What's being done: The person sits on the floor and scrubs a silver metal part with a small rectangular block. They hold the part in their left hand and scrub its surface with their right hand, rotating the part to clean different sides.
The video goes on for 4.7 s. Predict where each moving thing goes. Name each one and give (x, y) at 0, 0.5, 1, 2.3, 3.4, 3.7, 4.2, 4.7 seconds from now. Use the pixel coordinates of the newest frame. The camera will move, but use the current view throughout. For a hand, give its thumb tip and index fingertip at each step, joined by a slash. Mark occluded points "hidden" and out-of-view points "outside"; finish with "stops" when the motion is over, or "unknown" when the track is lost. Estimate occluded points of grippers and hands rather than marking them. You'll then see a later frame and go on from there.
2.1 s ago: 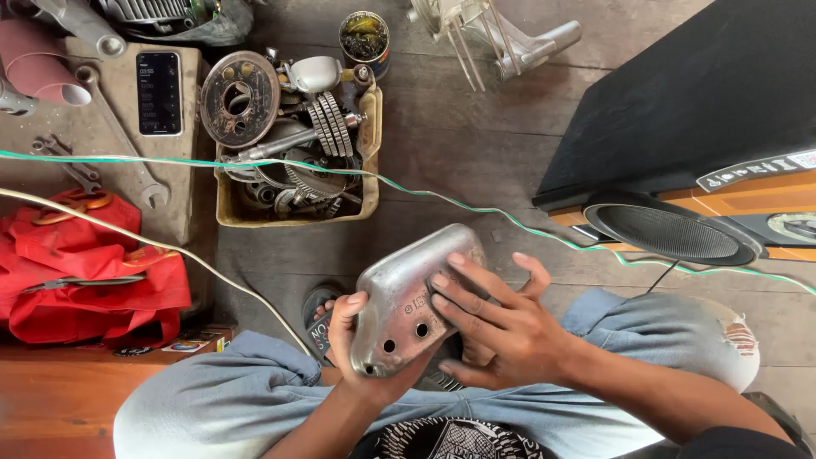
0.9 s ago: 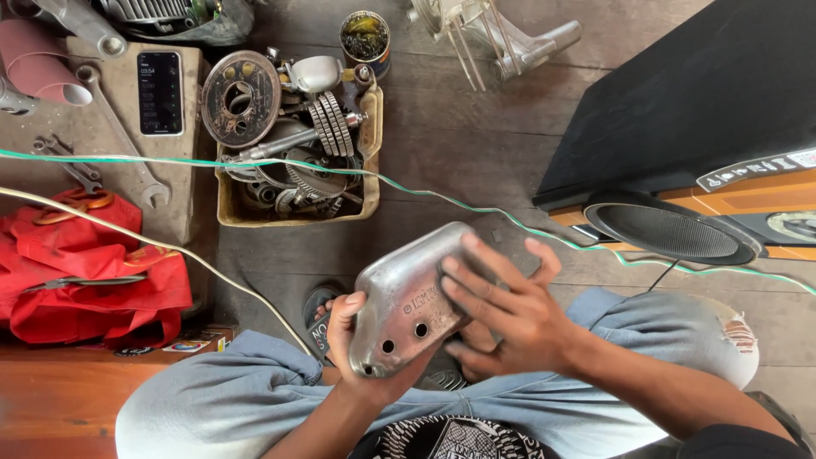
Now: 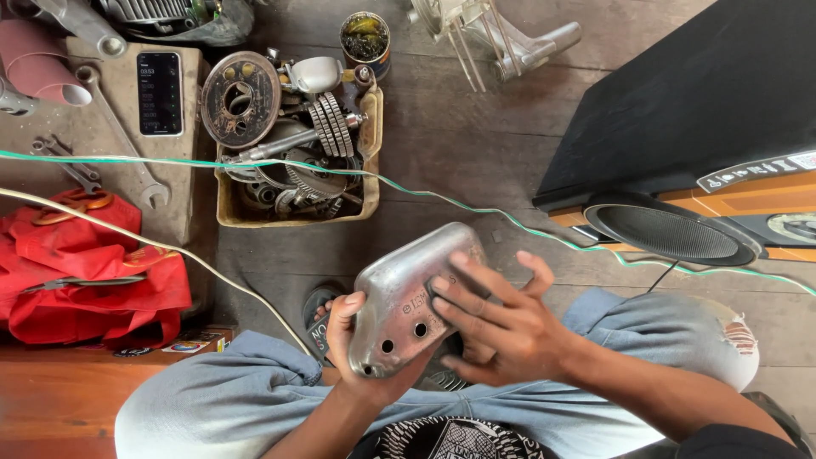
right hand: (447, 350)/(434, 301) (445, 349)/(433, 302) (447, 351)/(433, 304) (446, 346)/(433, 304) (446, 345)/(440, 288) (440, 368)/(432, 302) (442, 367)/(438, 296) (448, 361)/(441, 289)

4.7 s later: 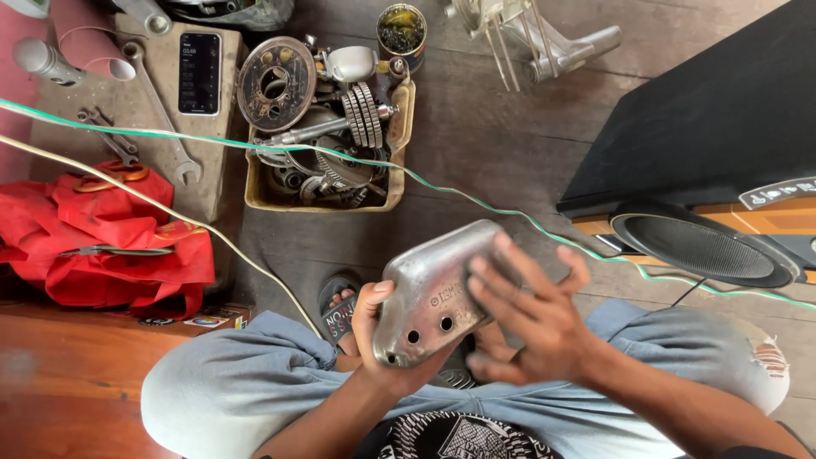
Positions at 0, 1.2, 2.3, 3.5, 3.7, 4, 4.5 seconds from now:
small dark scrubbing block: (474, 275) (466, 284) (474, 273) (466, 279) (457, 288) (464, 277) (462, 275)
left hand: (379, 293)/(427, 261) (380, 289)/(430, 263) (380, 288)/(431, 264) (383, 289)/(435, 264) (383, 291)/(432, 265) (385, 293)/(435, 265) (393, 292)/(445, 269)
right hand: (469, 353)/(468, 281) (465, 359)/(461, 289) (471, 351)/(467, 278) (463, 356)/(461, 284) (462, 372)/(456, 296) (466, 360)/(459, 283) (468, 363)/(460, 282)

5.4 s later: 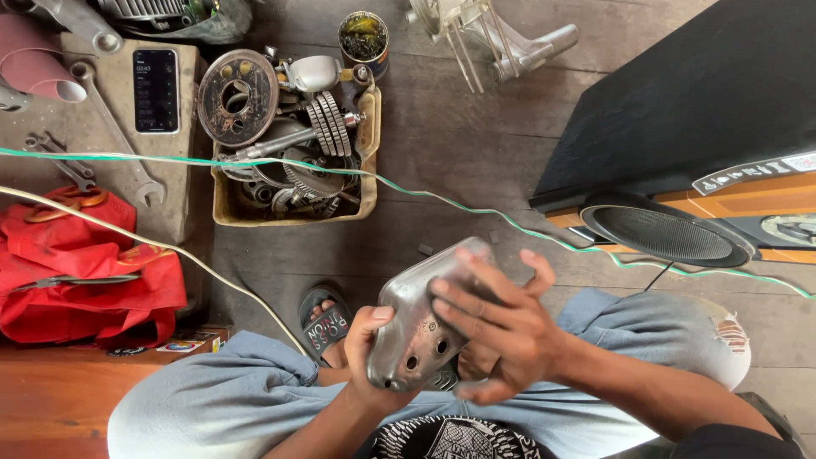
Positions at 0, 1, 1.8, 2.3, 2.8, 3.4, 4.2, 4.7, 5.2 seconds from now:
silver metal cover with holes: (426, 312) (426, 308) (411, 302) stops
small dark scrubbing block: (437, 295) (457, 260) (450, 270) (444, 288) (437, 305) (440, 299) (443, 290) (437, 301) (430, 315)
left hand: (381, 314)/(431, 289) (432, 351)/(377, 320) (353, 304)/(408, 270) stops
right hand: (454, 388)/(435, 301) (465, 349)/(452, 272) (461, 355)/(445, 280) (458, 370)/(440, 293) (458, 398)/(433, 314) (469, 396)/(435, 306) (461, 379)/(438, 298) (460, 390)/(434, 308) (461, 370)/(442, 287)

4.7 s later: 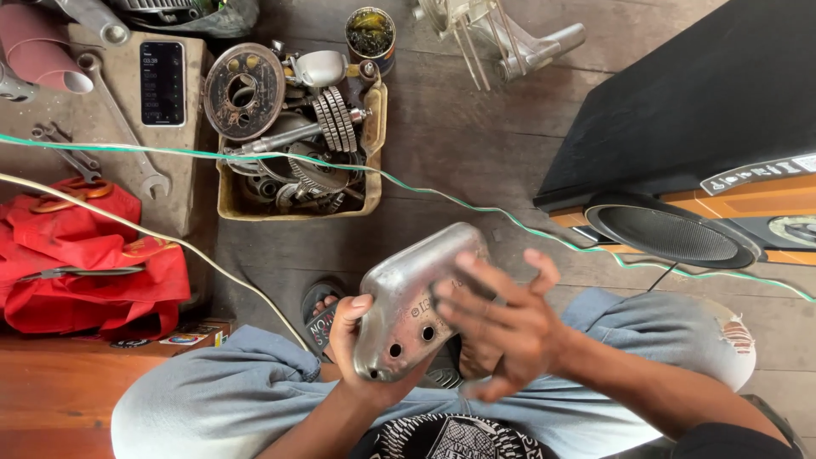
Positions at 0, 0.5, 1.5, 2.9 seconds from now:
right hand: (463, 388)/(438, 305) (465, 368)/(446, 285) (461, 404)/(434, 317) (459, 386)/(438, 311)

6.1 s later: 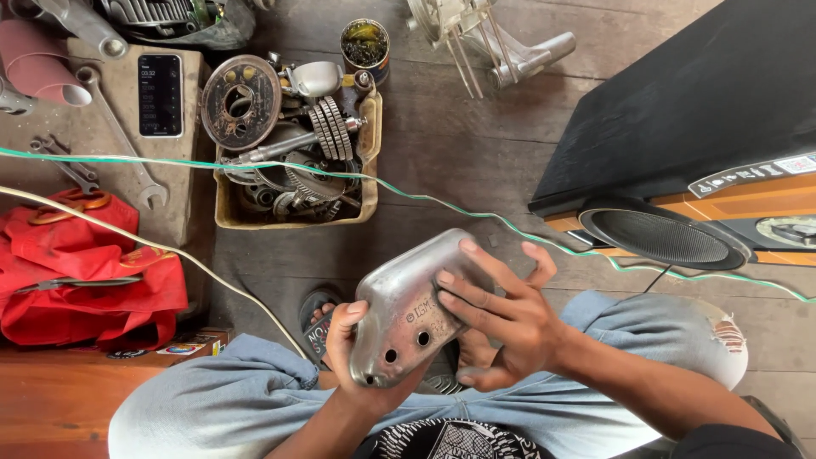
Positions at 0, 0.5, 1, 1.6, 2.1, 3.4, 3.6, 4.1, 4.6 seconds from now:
small dark scrubbing block: (442, 287) (442, 286) (438, 298) (439, 288) (444, 283) (440, 284) (441, 285) (435, 302) (431, 313)

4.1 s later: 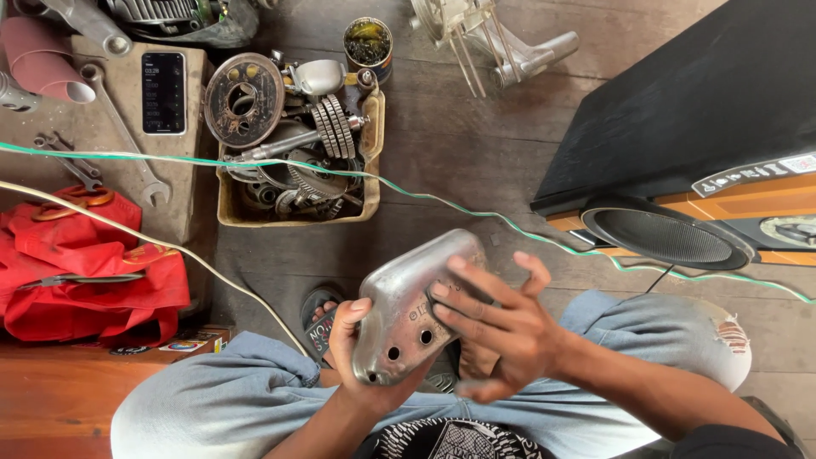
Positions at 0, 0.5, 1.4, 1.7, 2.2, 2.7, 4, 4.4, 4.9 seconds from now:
small dark scrubbing block: (437, 300) (433, 311) (447, 281) (438, 303) (442, 296) (441, 297) (435, 310) (442, 285) (442, 287)
right hand: (457, 377)/(436, 299) (456, 390)/(431, 313) (460, 379)/(438, 298) (454, 391)/(434, 311) (451, 388)/(433, 307) (451, 387)/(432, 310) (454, 398)/(433, 311) (455, 381)/(436, 300) (455, 380)/(436, 299)

